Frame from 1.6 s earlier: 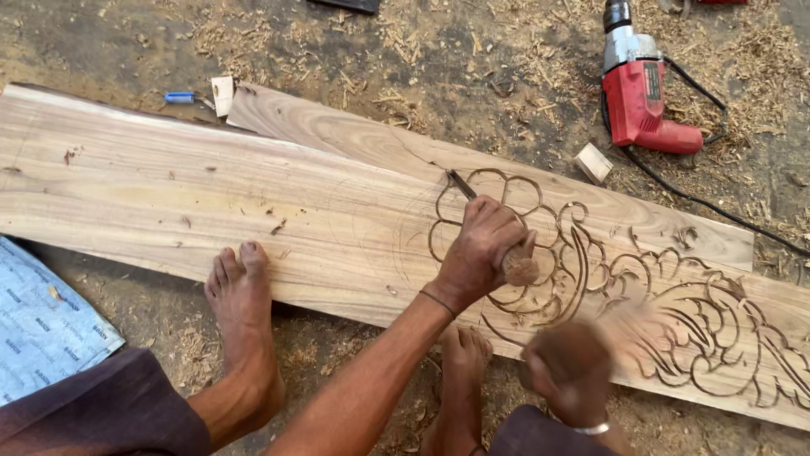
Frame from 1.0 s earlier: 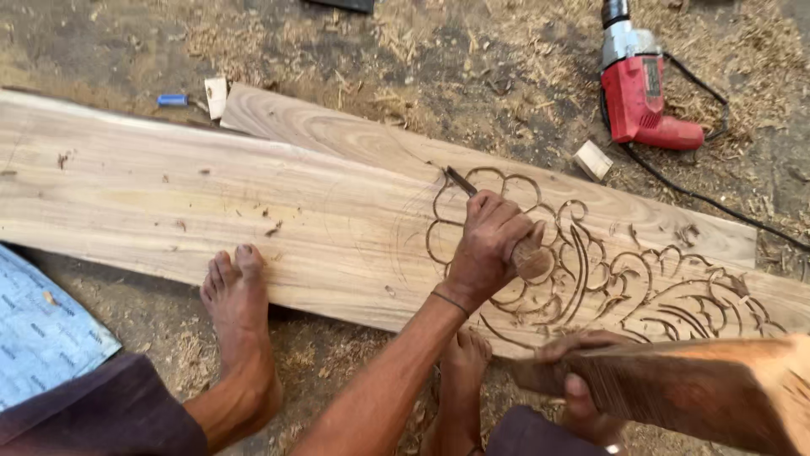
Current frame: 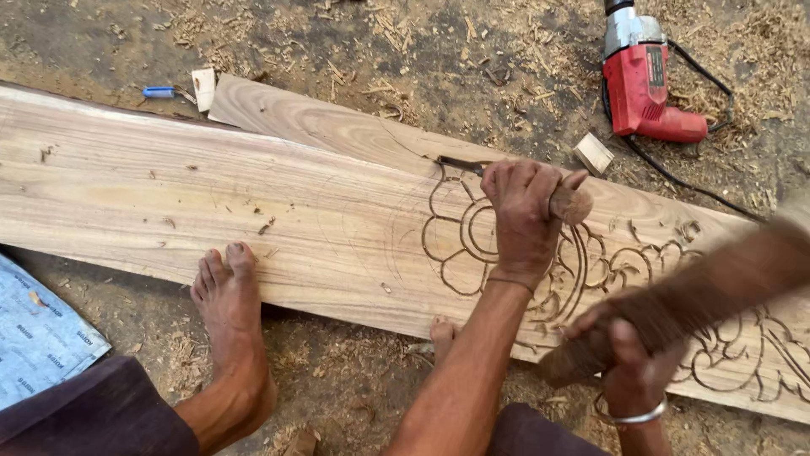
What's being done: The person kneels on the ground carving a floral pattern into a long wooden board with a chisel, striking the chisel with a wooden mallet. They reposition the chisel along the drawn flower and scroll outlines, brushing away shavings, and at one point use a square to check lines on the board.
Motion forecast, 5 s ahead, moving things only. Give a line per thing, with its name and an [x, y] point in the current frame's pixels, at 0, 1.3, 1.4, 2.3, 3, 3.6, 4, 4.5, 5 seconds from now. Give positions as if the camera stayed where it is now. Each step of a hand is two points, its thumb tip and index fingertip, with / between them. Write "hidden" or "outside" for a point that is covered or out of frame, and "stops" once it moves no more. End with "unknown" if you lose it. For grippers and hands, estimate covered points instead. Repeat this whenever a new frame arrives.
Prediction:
wooden-handled chisel: [519, 185] [527, 181] [527, 178] [527, 172] [540, 165] [546, 165] [551, 167] [556, 157] [545, 136]
dark wooden mallet: [690, 298] [611, 268] [612, 269] [620, 260] [645, 246] [696, 190] [657, 195] [695, 202] [673, 151]
left hand: [583, 183]/[562, 186] [577, 172]/[562, 177] [579, 170]/[563, 176] [559, 176]/[562, 158] [577, 185]/[582, 167] [573, 187]/[571, 181] [573, 185]/[576, 179] [579, 170]/[581, 162] [572, 146]/[574, 137]
right hand: [600, 309]/[594, 297] [597, 291]/[585, 281] [580, 289]/[569, 290] [600, 278]/[580, 280] [623, 266]/[609, 257] [635, 219]/[714, 165] [628, 236]/[692, 183] [647, 205]/[679, 204] [644, 196]/[677, 161]

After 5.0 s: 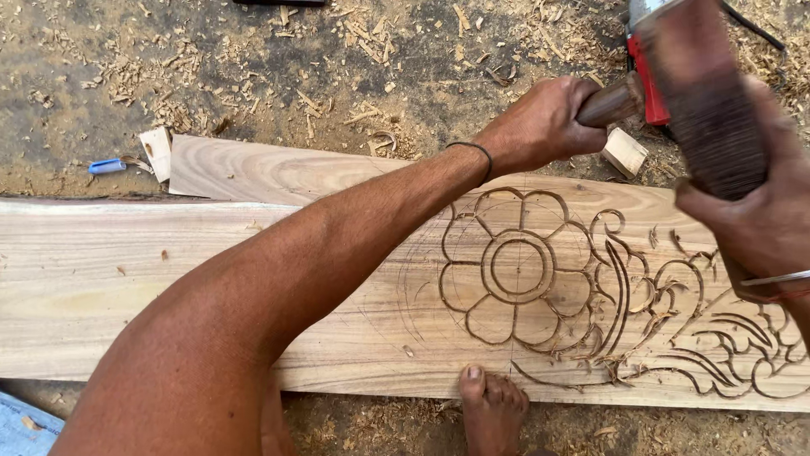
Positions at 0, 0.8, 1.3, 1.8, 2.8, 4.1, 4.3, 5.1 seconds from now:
wooden-handled chisel: [559, 129] [555, 117] [541, 109] [536, 104] [508, 95] [498, 87] [491, 83] [485, 81]
dark wooden mallet: [715, 133] [763, 137] [675, 65] [769, 49] outside outside outside outside
left hand: [593, 139]/[593, 126] [592, 120]/[582, 113] [577, 111]/[574, 100] [566, 98]/[560, 86] [542, 82]/[533, 64] [527, 69]/[516, 48] [514, 63]/[506, 48] [507, 53]/[493, 38]
right hand: [682, 189]/[720, 144] [700, 136]/[749, 96] [683, 141]/[726, 25] [687, 93]/outside [671, 35]/outside outside [632, 54]/outside outside

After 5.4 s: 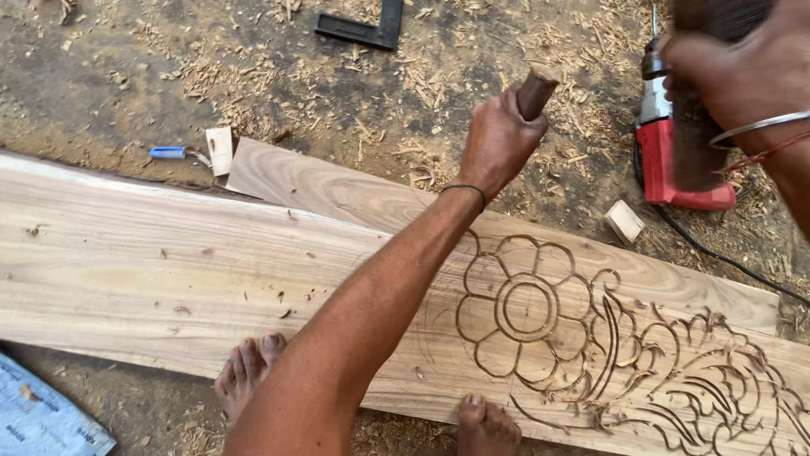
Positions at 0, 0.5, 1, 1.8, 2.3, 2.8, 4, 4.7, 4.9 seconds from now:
wooden-handled chisel: [509, 137] [498, 134] [482, 133] [458, 142] [451, 138] [452, 141] [415, 159] [392, 182] [384, 185]
dark wooden mallet: [709, 57] [577, 56] [690, 37] [512, 49] [530, 25] [647, 73] [393, 43] [347, 45] [366, 120]
left hand: [531, 116]/[523, 99] [524, 111]/[513, 95] [506, 103]/[489, 92] [476, 99]/[450, 93] [473, 88]/[466, 102] [467, 86]/[464, 102] [413, 109]/[416, 121] [377, 128]/[373, 129] [368, 138]/[365, 139]
right hand: [644, 85]/[685, 19] [622, 112]/[620, 19] [622, 51]/[659, 32] [578, 91]/[581, 45] [490, 395]/[487, 405] [484, 399]/[487, 395] [481, 401]/[487, 395] [475, 389]/[479, 379] [473, 381]/[478, 376]

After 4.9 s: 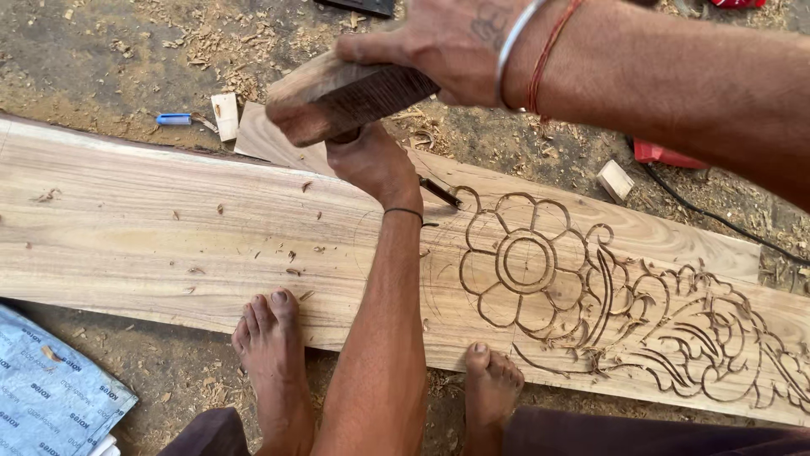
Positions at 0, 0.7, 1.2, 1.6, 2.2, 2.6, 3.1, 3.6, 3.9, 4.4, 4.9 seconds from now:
wooden-handled chisel: [383, 155] [307, 94] [497, 128] [502, 135] [510, 146] [549, 177] [557, 174] [563, 174] [557, 170] [561, 183] [565, 200]
dark wooden mallet: [361, 99] [555, 178] [545, 277] [545, 280] [545, 280] [710, 262] [680, 179] [729, 289] [762, 248] [692, 200] [666, 235]
left hand: [367, 107]/[364, 109] [283, 18]/[301, 64] [554, 106]/[531, 119] [564, 114]/[541, 123] [577, 135]/[561, 126] [603, 199]/[599, 177] [606, 189]/[601, 172] [611, 197]/[594, 186] [602, 187]/[583, 179] [600, 200]/[596, 190] [599, 223]/[602, 214]
right hand: [475, 349]/[479, 345] [550, 243]/[568, 171] [536, 313]/[572, 266] [534, 314]/[565, 267] [533, 321]/[564, 272] [491, 345]/[509, 324] [450, 376]/[455, 381] [448, 387]/[455, 373] [593, 284]/[613, 241] [670, 241]/[713, 171] [645, 277]/[725, 223]

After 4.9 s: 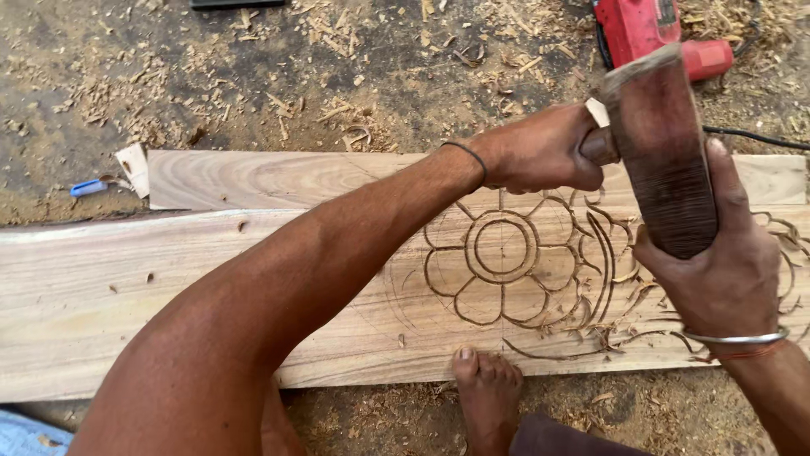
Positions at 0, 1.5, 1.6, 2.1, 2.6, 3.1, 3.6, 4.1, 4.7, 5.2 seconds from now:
wooden-handled chisel: [544, 158] [439, 107] [432, 106] [427, 113] [449, 95] [443, 105] [499, 156] [515, 119] [503, 96] [503, 100]
dark wooden mallet: [668, 177] [566, 235] [561, 232] [554, 236] [569, 233] [571, 234] [582, 240] [773, 111] [733, 52] [711, 64]
left hand: [587, 178]/[589, 166] [498, 59]/[481, 69] [489, 61]/[474, 74] [487, 68]/[465, 81] [518, 61]/[490, 81] [510, 72]/[489, 81] [564, 160]/[559, 141] [564, 115]/[541, 112] [544, 83]/[537, 78] [545, 87]/[534, 81]
right hand: [653, 229]/[738, 152] [544, 273]/[589, 215] [544, 272]/[589, 213] [541, 272]/[584, 214] [544, 271]/[587, 219] [550, 273]/[590, 221] [559, 267]/[605, 199] [661, 115]/outside [645, 101]/[672, 0] [649, 98]/[667, 16]

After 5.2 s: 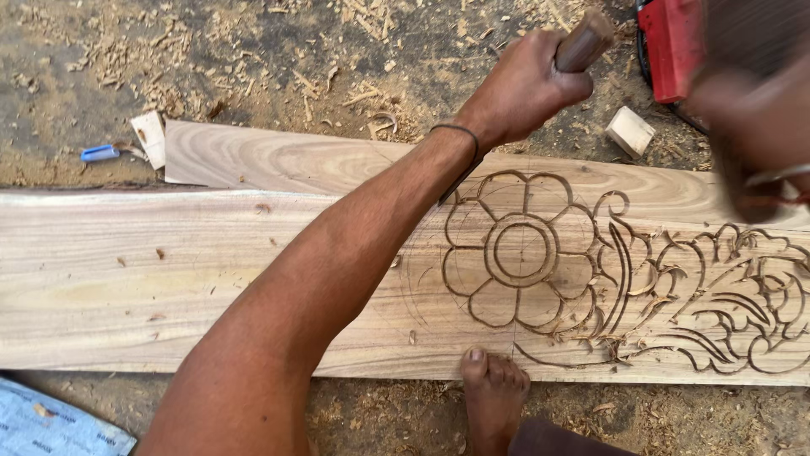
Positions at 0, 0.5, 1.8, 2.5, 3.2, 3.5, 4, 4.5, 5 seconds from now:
wooden-handled chisel: [532, 99] [542, 119] [551, 134] [547, 125] [546, 136] [547, 137] [539, 150] [539, 140] [521, 127]
dark wooden mallet: [753, 82] [780, 72] [753, 216] [738, 179] [727, 152] [730, 219] [723, 147] [727, 219] [715, 80]
left hand: [576, 90]/[565, 83] [593, 125]/[580, 118] [596, 140]/[586, 132] [580, 127]/[577, 115] [581, 141]/[574, 132] [582, 148]/[576, 143] [579, 159]/[571, 155] [572, 150]/[563, 146] [564, 126]/[555, 123]
right hand: [683, 111]/[715, 28] [697, 135]/[755, 12] [680, 183]/[750, 69] [672, 173]/[723, 65] [676, 192]/[727, 90] [678, 200]/[732, 97] [671, 213]/[725, 113] [673, 190]/[725, 87] [661, 151]/[704, 37]

